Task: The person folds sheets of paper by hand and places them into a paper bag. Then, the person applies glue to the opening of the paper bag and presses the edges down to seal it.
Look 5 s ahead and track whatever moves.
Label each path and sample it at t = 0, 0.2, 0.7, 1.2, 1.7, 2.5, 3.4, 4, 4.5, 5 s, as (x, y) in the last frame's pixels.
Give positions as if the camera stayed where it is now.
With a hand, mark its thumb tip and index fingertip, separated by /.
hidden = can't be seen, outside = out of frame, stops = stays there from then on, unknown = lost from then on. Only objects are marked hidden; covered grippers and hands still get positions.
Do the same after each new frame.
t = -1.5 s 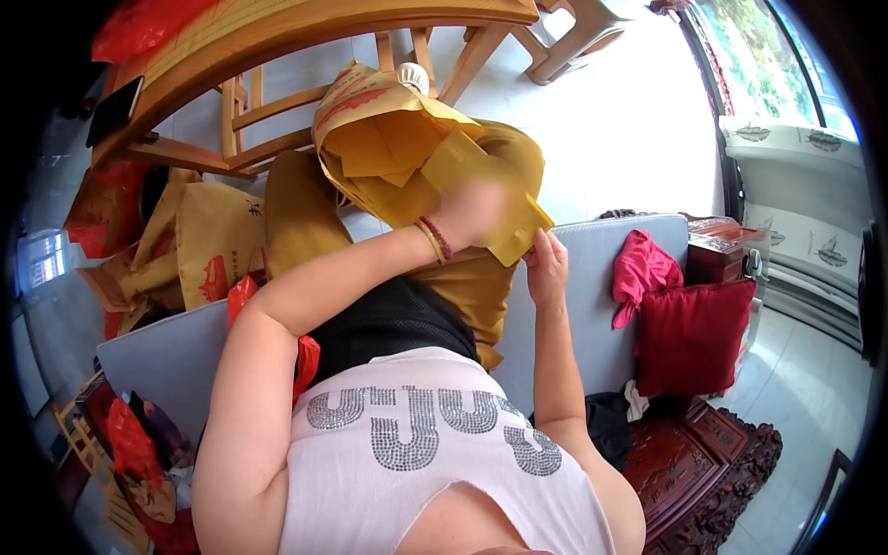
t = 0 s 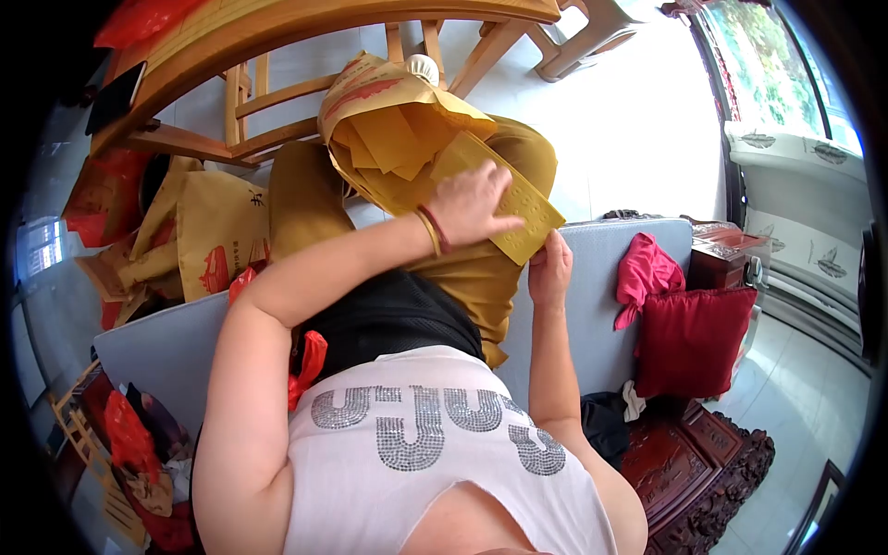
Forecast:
left hand: (516, 216)/(496, 189) (514, 220)/(506, 197) (525, 226)/(519, 214) (527, 230)/(520, 218) (520, 219)/(520, 211) (513, 211)/(510, 206) (520, 226)/(513, 219) (533, 237)/(522, 227) (520, 229)/(514, 226) (517, 216)/(507, 221)
right hand: (552, 231)/(536, 225) (555, 232)/(536, 229) (554, 235)/(536, 227) (553, 235)/(537, 227) (553, 233)/(538, 226) (545, 235)/(565, 215) (543, 236)/(535, 232) (525, 242)/(524, 232) (533, 239)/(525, 230) (537, 237)/(528, 225)

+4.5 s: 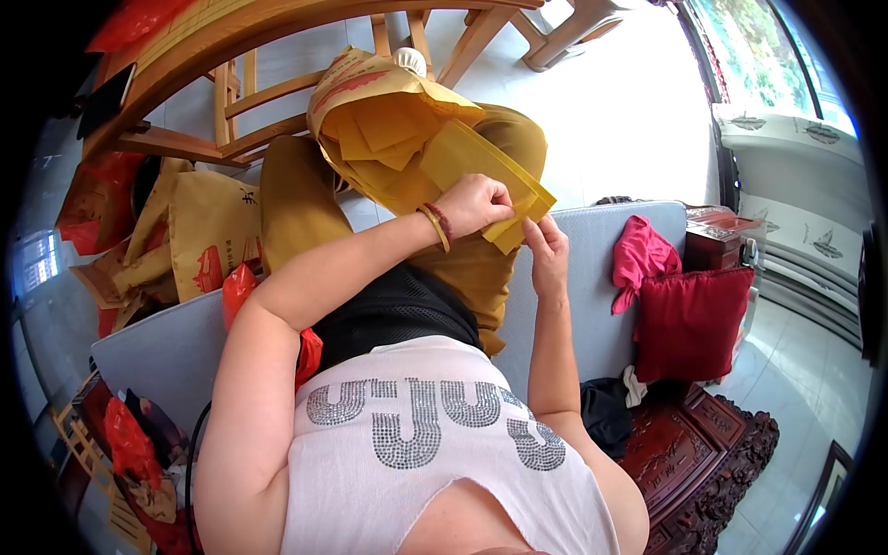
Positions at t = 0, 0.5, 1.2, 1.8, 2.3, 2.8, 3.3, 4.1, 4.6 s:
stack of yellow paper sheets: (490, 176) (492, 179) (487, 184) (488, 172) (491, 180) (504, 182) (497, 175) (490, 182) (510, 193)
left hand: (512, 211)/(506, 209) (509, 197)/(499, 203) (389, 97)/(381, 99) (515, 208)/(499, 197) (498, 194)/(484, 188) (516, 191)/(502, 197) (386, 105)/(381, 103) (484, 194)/(478, 188) (374, 96)/(368, 91)
right hand: (526, 220)/(517, 212) (529, 219)/(520, 207) (536, 217)/(525, 204) (524, 214)/(518, 204) (531, 216)/(524, 204) (545, 215)/(535, 204) (544, 216)/(536, 204) (519, 216)/(519, 209) (564, 226)/(559, 216)

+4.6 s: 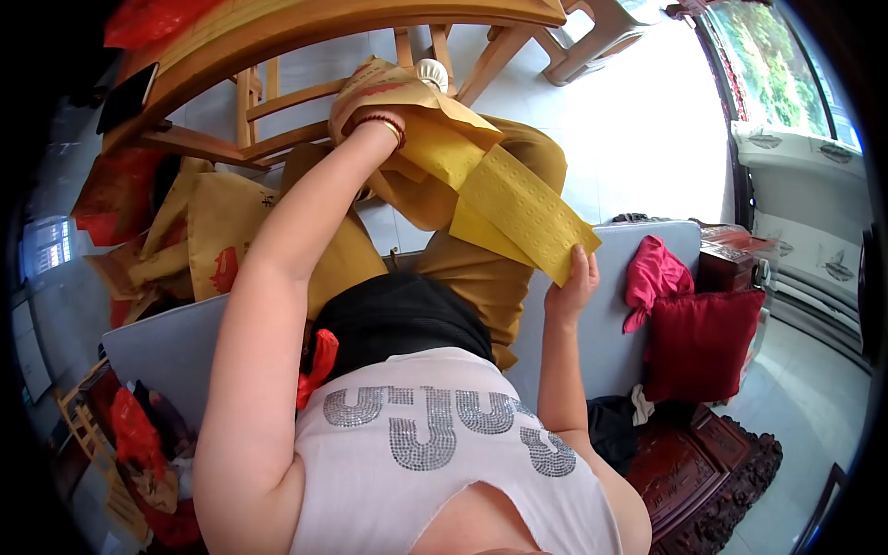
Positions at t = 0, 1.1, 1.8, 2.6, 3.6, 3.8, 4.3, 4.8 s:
stack of yellow paper sheets: (529, 212) (493, 194) (494, 201) (517, 221) (526, 206) (518, 206) (516, 210) (501, 202)
left hand: (396, 109)/(391, 104) (544, 238)/(518, 222) (523, 226)/(509, 223) (429, 154)/(421, 155) (385, 119)/(382, 116) (384, 126)/(381, 132) (480, 185)/(471, 169) (537, 233)/(519, 221)
right hand: (580, 248)/(575, 237) (516, 247)/(530, 235) (524, 243)/(531, 233) (555, 236)/(547, 235) (581, 244)/(570, 239) (572, 243)/(561, 239) (554, 241)/(543, 245) (527, 251)/(532, 241)

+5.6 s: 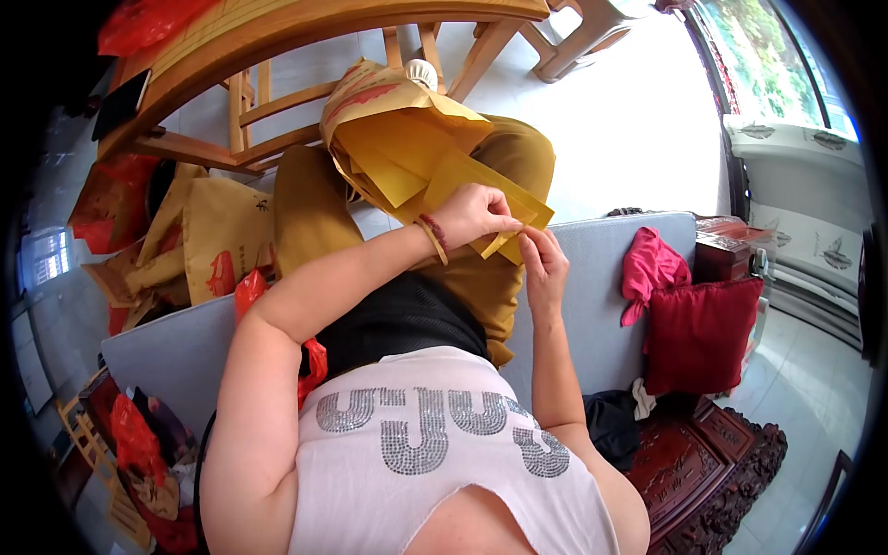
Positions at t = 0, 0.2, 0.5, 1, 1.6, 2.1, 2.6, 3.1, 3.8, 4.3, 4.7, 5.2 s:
stack of yellow paper sheets: (488, 193) (487, 195) (488, 196) (503, 203) (500, 209) (520, 196) (512, 195) (499, 191) (503, 207) (520, 195) (515, 216) (500, 184)
left hand: (518, 224)/(504, 226) (524, 229)/(514, 230) (524, 227)/(516, 229) (444, 162)/(445, 164) (490, 203)/(488, 205) (385, 113)/(381, 117) (453, 151)/(444, 137) (528, 225)/(514, 219) (447, 169)/(440, 162) (431, 130)/(423, 126) (505, 186)/(502, 166) (543, 226)/(529, 198)
right hand: (523, 238)/(523, 230) (517, 241)/(519, 230) (514, 242)/(518, 230) (543, 232)/(534, 230) (537, 226)/(531, 229) (580, 228)/(571, 233) (566, 227)/(558, 237) (547, 226)/(537, 222) (552, 229)/(552, 217) (576, 234)/(582, 221) (558, 231)/(556, 221) (570, 229)/(548, 215)

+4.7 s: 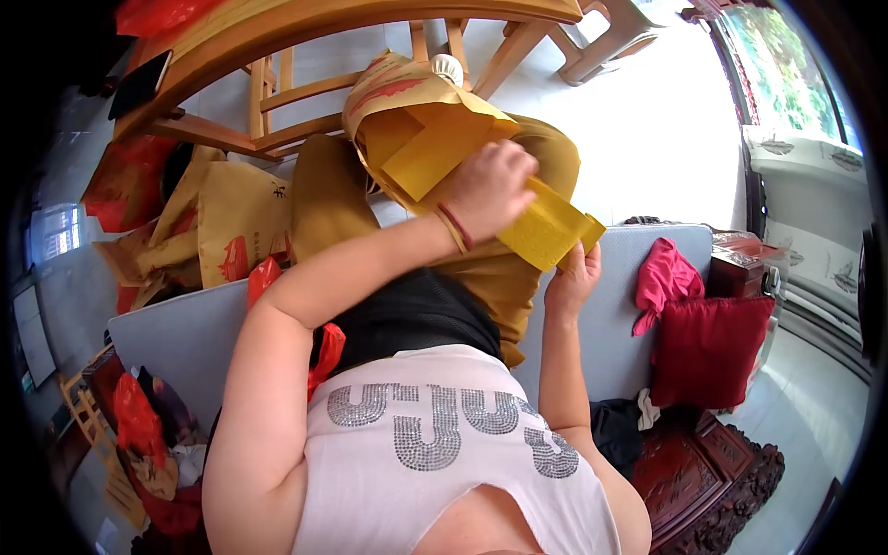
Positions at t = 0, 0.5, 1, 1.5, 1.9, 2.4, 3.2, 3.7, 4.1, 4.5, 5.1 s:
stack of yellow paper sheets: (538, 219) (524, 186) (518, 184) (513, 184) (513, 184) (517, 184) (525, 190) (536, 191) (526, 190) (532, 196) (530, 197)
left hand: (530, 189)/(529, 169) (565, 232)/(553, 203) (571, 230)/(559, 207) (551, 207)/(543, 203) (550, 209)/(545, 205) (553, 214)/(545, 200) (405, 122)/(401, 129) (483, 157)/(473, 155) (550, 200)/(546, 181) (539, 184)/(534, 181) (431, 136)/(428, 134)
right hand: (579, 237)/(577, 227) (592, 236)/(570, 221) (577, 231)/(566, 219) (568, 226)/(557, 211) (571, 227)/(561, 210) (575, 228)/(566, 213) (576, 226)/(569, 221) (583, 228)/(574, 221) (588, 228)/(571, 223) stops

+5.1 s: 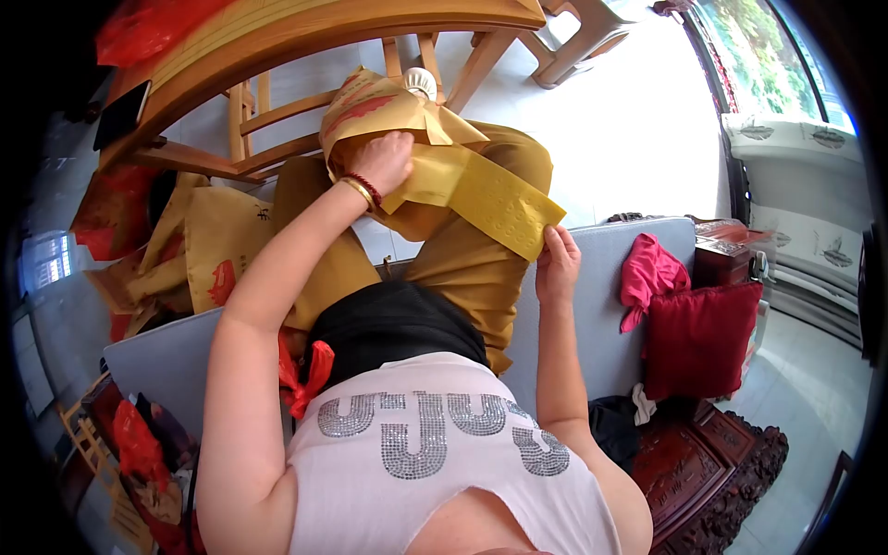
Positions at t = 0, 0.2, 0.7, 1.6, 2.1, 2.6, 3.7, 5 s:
left hand: (405, 153)/(401, 151) (381, 119)/(381, 103) (521, 220)/(514, 199) (409, 166)/(408, 162) (390, 134)/(387, 127) (513, 207)/(504, 195) (418, 142)/(410, 139) (371, 129)/(374, 118)

